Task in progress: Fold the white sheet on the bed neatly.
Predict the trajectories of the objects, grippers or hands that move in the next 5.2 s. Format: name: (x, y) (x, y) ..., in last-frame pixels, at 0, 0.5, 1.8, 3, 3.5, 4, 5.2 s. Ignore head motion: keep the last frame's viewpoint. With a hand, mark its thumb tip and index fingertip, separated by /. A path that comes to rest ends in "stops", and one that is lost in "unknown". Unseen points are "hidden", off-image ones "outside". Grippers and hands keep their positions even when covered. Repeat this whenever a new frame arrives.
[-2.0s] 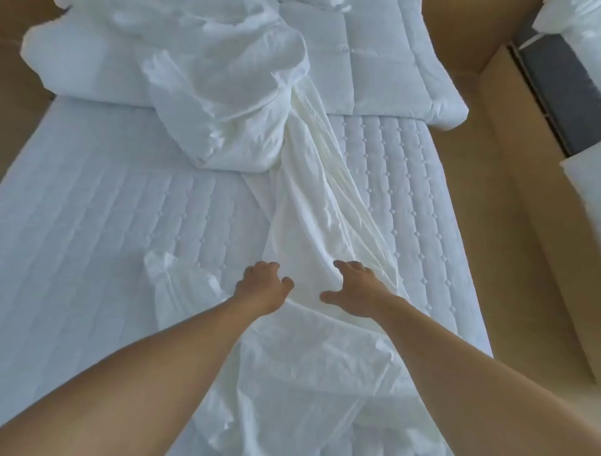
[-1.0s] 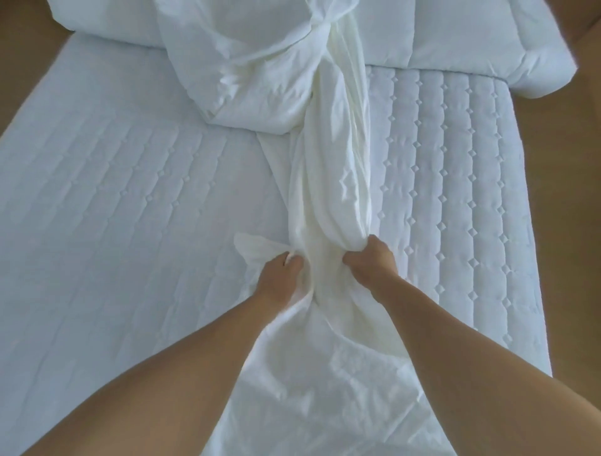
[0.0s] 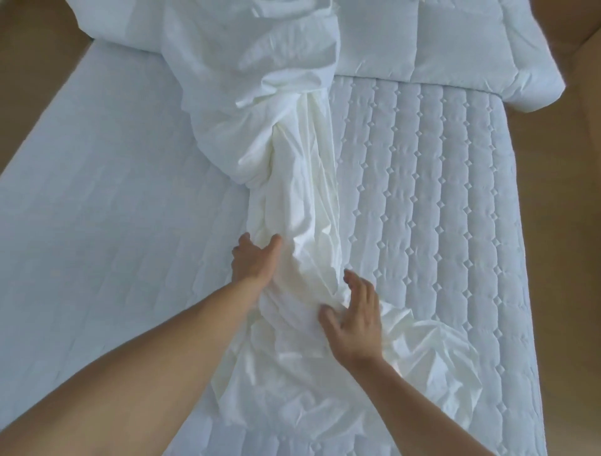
white bed sheet: (299, 221) (290, 200) (303, 280) (290, 294) (313, 333) (330, 338) (320, 248)
left hand: (276, 235)/(246, 232) (272, 212)/(264, 215) (301, 320)/(260, 279) (307, 387)/(311, 394) (310, 380)/(302, 335) (328, 381)/(272, 326) (332, 301)/(315, 255)
right hand: (323, 305)/(341, 278) (289, 231)/(320, 210) (331, 352)/(376, 304) (314, 312)/(326, 262) (351, 397)/(359, 359) (348, 395)/(410, 341) (340, 345)/(357, 314)

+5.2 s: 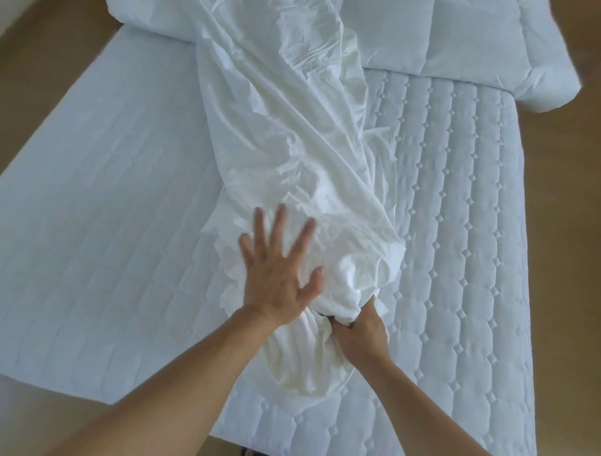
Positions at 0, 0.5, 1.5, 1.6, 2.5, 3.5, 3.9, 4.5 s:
white bed sheet: (310, 207) (310, 217) (297, 196) (295, 200) (296, 211) (308, 284) (307, 283) (315, 245)
left hand: (321, 265)/(308, 221) (319, 285)/(319, 260) (265, 176)/(231, 162) (256, 164)/(215, 161) (245, 138)/(244, 141) (312, 335)/(297, 289) (285, 322)/(249, 301) (287, 239)/(272, 223)
right hand: (326, 311)/(346, 284) (344, 245)/(370, 216) (324, 174)/(371, 155) (327, 170)/(377, 150) (349, 172)/(341, 154) (349, 307)/(377, 261) (323, 327)/(373, 304) (332, 256)/(392, 224)

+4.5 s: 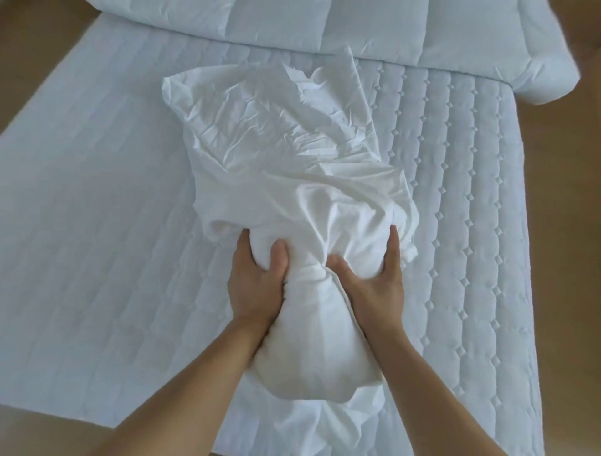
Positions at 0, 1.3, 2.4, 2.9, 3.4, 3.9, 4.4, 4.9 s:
white bed sheet: (310, 249) (291, 215) (312, 325) (308, 341) (315, 326) (308, 316) (315, 295) (333, 253)
left hand: (280, 244)/(263, 226) (259, 183)/(212, 175) (240, 243)/(250, 304) (231, 308)/(188, 267) (304, 329)/(296, 281) (295, 304)/(251, 270) (297, 272)/(268, 231) (316, 240)/(293, 216)
right hand: (330, 261)/(393, 225) (311, 194)/(360, 147) (368, 247)/(361, 234) (376, 348)/(401, 329) (324, 315)/(350, 272) (317, 316)/(392, 279) (326, 298)/(374, 261) (324, 280)/(393, 297)

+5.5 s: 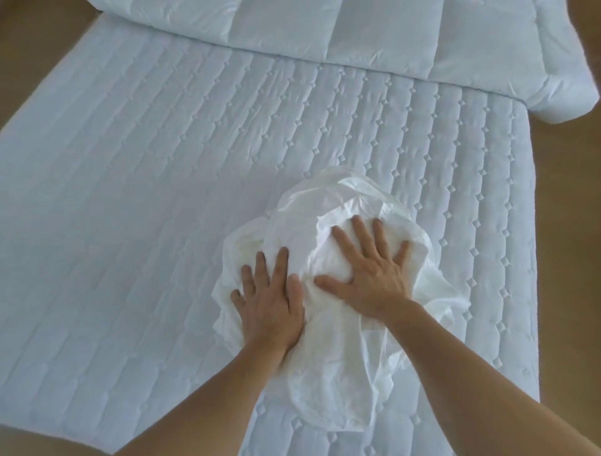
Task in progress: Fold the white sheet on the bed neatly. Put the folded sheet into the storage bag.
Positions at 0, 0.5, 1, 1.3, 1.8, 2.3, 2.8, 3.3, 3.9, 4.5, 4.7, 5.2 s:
white bed sheet: (333, 291) (326, 292) (335, 271) (332, 293) (296, 272) (257, 260) (261, 263) (246, 265) (250, 290) hidden hidden hidden
left hand: (290, 275)/(278, 248) (285, 274)/(244, 264) (295, 233)/(298, 226) (301, 250)/(289, 247) (249, 246)/(263, 257) (214, 270)/(214, 247) (245, 269)/(238, 252) (233, 260)/(184, 260) (222, 281)/(182, 269) unknown
right hand: (316, 275)/(338, 223) (330, 270)/(384, 235) (342, 273)/(359, 248) (344, 285)/(372, 276) (294, 252)/(327, 257) (266, 241)/(290, 259) (192, 229)/(206, 203) (249, 239)/(267, 179) (244, 258)/(267, 204) unknown

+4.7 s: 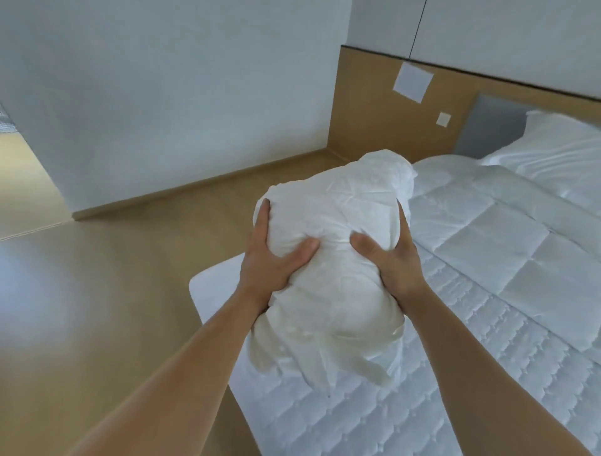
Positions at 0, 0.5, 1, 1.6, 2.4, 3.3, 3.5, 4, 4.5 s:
white bed sheet: (333, 263) outside outside outside outside outside outside outside outside
left hand: (316, 240)/(266, 195) outside outside outside outside outside outside outside outside
right hand: (353, 234)/(386, 191) outside/(1, 69) outside outside outside outside outside outside outside

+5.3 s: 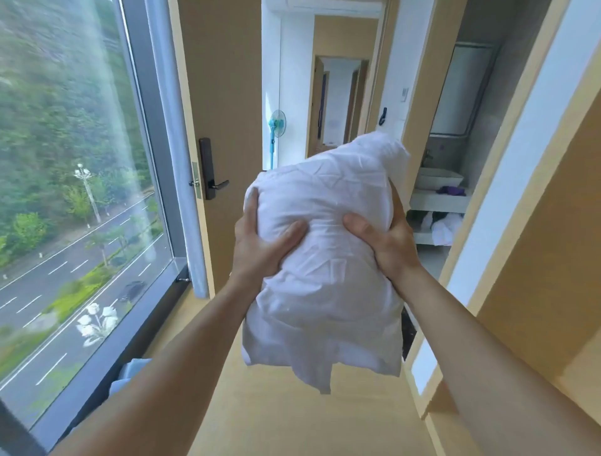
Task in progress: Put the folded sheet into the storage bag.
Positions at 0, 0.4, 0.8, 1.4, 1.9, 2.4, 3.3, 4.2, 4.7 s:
white bed sheet: (324, 259) (328, 199) (327, 165) (317, 150) (323, 147) (313, 166) (312, 214) (305, 253) (303, 239)
left hand: (303, 224)/(255, 182) (316, 178)/(288, 156) (316, 151)/(292, 137) (311, 139)/(297, 131) (319, 138)/(305, 132) (309, 160)/(299, 160) (307, 210)/(296, 216) (300, 251)/(291, 249) (299, 239)/(295, 238)
right hand: (347, 214)/(383, 173) (343, 173)/(369, 153) (336, 148)/(350, 133) (325, 138)/(338, 129) (329, 136)/(339, 131) (317, 157)/(325, 156) (313, 207)/(317, 211) (307, 251)/(314, 248) (308, 239)/(311, 235)

